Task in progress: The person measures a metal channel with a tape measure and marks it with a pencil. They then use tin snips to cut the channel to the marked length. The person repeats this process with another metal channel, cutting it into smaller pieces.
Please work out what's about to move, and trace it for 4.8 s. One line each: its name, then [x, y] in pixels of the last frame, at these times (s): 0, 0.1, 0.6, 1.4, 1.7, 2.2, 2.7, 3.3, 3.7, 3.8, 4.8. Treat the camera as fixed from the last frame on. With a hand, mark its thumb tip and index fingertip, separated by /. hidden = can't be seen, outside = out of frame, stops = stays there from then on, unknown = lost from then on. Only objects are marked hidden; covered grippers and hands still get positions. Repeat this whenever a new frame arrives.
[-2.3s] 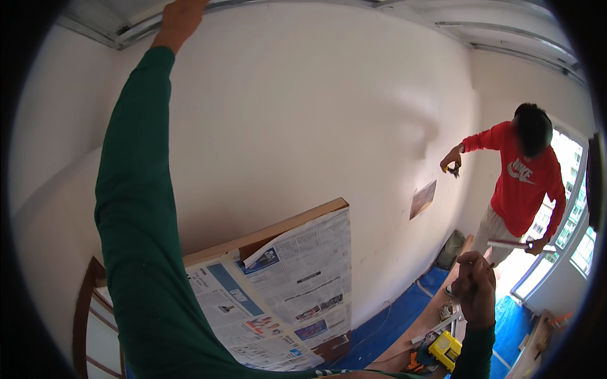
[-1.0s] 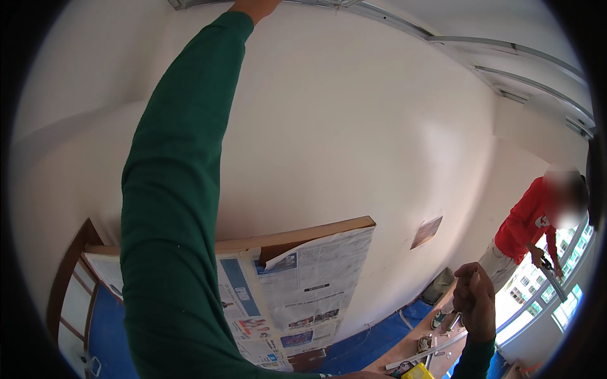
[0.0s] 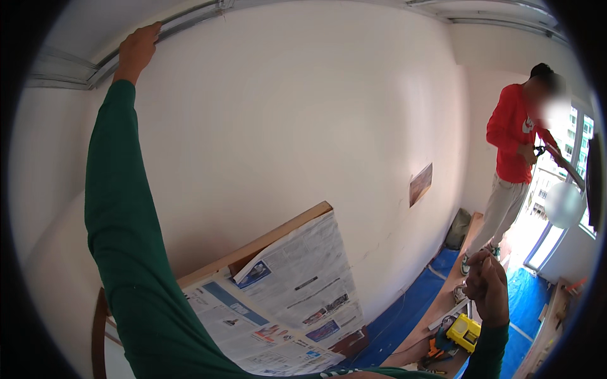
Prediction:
orange pencil: [484, 258] [480, 257] [481, 269] [479, 236] hidden hidden hidden hidden hidden hidden hidden
left hand: [150, 37]/[157, 24] [151, 33]/[157, 22] [156, 31]/[161, 22] [157, 32]/[165, 18] [162, 28]/[167, 21] [162, 24]/[164, 24] [164, 18]/[165, 18] [158, 27]/[160, 23] [165, 28]/[164, 20] [156, 29]/[160, 22] [171, 10]/[171, 9]
right hand: [490, 255]/[472, 263] [488, 257]/[470, 264] [495, 263]/[478, 268] [483, 241]/[471, 249] [443, 120]/[442, 130] outside outside outside outside outside [94, 35]/[101, 39]

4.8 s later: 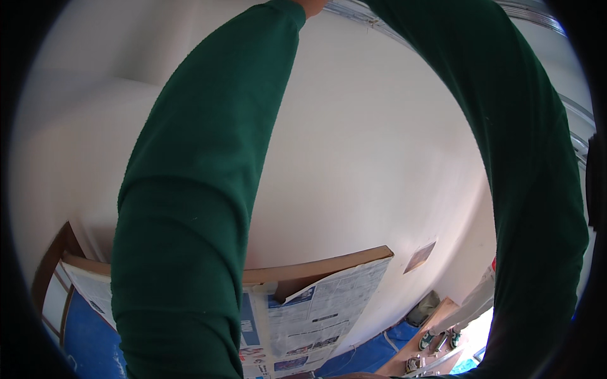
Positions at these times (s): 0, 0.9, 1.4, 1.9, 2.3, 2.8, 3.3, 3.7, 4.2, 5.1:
short metal channel: hidden hidden [379, 184] outside outside hidden hidden hidden outside outside
left hand: outside outside [395, 201]/[429, 201] outside outside unknown
right hand: outside outside [453, 256]/[474, 206] outside outside outside outside outside outside outside

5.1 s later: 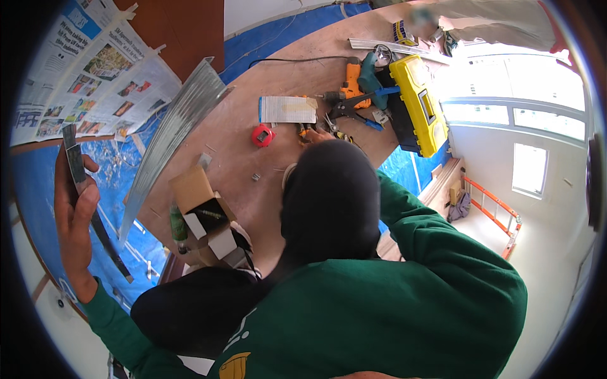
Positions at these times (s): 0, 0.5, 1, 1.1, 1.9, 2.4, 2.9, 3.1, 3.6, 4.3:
short metal channel: [93, 210] [119, 148] [38, 160] hidden [39, 205] [36, 212] [41, 207] [49, 210] [55, 202] [62, 170]
yellow-handled tin snips: [337, 131] [339, 136] [344, 33] [186, 15] [75, 135] [83, 131] [84, 135] [124, 183] [209, 126] [221, 163]
left hand: [90, 190]/[76, 143] [136, 139]/[111, 112] [44, 83]/[50, 59] unknown
right hand: [308, 148]/[304, 139] [334, 164]/[350, 141] [345, 120]/[348, 48] [256, 121]/[234, 14] [148, 156]/[94, 90] [145, 151]/[102, 92] [139, 158]/[122, 127] [204, 212]/[165, 159] [304, 139]/[240, 50] [316, 194]/[269, 147]

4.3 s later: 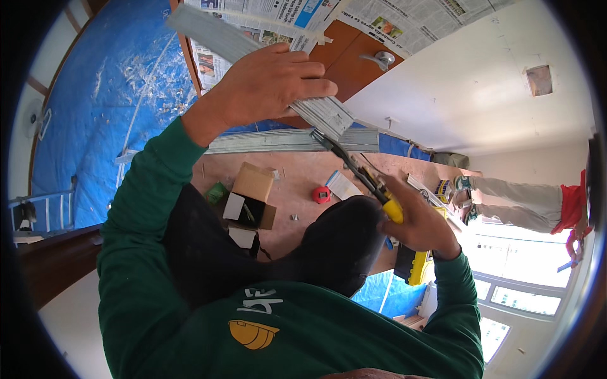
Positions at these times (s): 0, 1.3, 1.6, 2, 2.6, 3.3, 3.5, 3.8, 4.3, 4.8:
short metal channel: [261, 68] [289, 77] [294, 79] [299, 82] [265, 63] [282, 61] [306, 67] [295, 65] [275, 46] [288, 60]
yellow-handled tin snips: [365, 176] [364, 193] [365, 195] [362, 193] [387, 178] [362, 116] [349, 116] [338, 111] [289, 161] [284, 159]
left hand: [297, 106]/[328, 89] [313, 109]/[339, 117] [311, 107]/[338, 115] [316, 113]/[340, 118] [290, 90]/[319, 81] [304, 110]/[324, 105] [304, 71]/[329, 42] [314, 53]/[309, 46] [288, 39]/[292, 38] [300, 55]/[303, 61]
right hand: [382, 229]/[376, 191] [384, 245]/[377, 193] [378, 239]/[373, 206] [376, 237]/[371, 209] [389, 224]/[388, 190] [352, 137]/[334, 116] [318, 141]/[320, 112] [297, 146]/[310, 109] [296, 202]/[290, 150] [292, 200]/[285, 148]

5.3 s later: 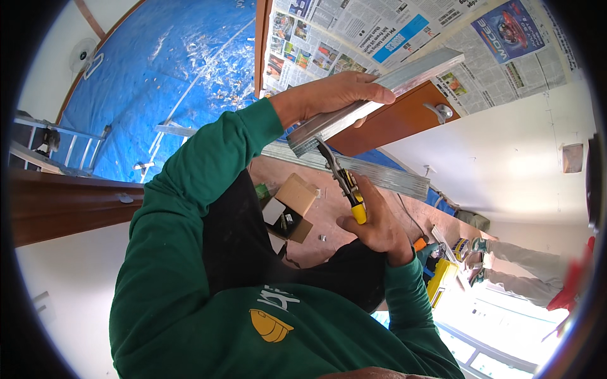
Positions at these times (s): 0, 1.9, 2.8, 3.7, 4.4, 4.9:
short metal channel: [377, 97] [308, 29] [319, 36] [312, 43] [366, 87] [352, 94]
yellow-handled tin snips: [346, 183] [343, 179] [352, 170] [382, 165] [379, 175] [333, 206]
left hand: [394, 98]/[381, 108] [341, 18]/[304, 0] [349, 23]/[308, 7] [337, 18]/[314, 7] [403, 81]/[381, 55] [369, 107]/[361, 74]
right hand: [341, 224]/[347, 173] [330, 212]/[342, 188] [333, 196]/[349, 166] [358, 176]/[372, 162] [362, 177]/[364, 171] [331, 237]/[333, 202]

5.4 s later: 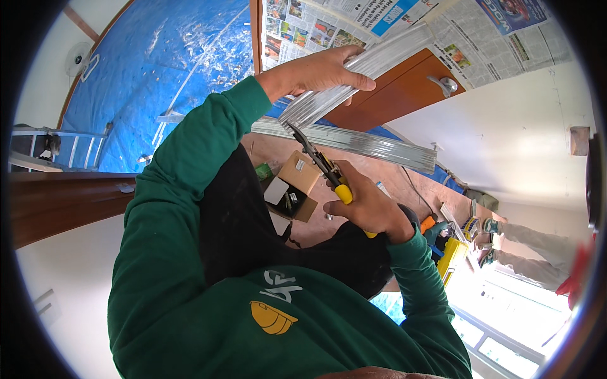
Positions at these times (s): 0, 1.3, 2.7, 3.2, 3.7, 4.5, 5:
short metal channel: [356, 76] [355, 69] [357, 71] [362, 84] [344, 26] [388, 85] [299, 46]
yellow-handled tin snips: [330, 173] [335, 171] [336, 171] [335, 176] [364, 167] [393, 114] [392, 119]
left hand: [378, 88]/[367, 60] [374, 81]/[364, 57] [381, 81]/[372, 58] [384, 98]/[373, 68] [360, 48]/[349, 15] [391, 59]/[402, 49] [372, 45]/[355, 18]
right hand: [329, 210]/[331, 172] [331, 210]/[333, 169] [335, 201]/[338, 179] [332, 205]/[337, 185] [354, 202]/[362, 178] [362, 130]/[378, 112] [365, 144]/[385, 108]

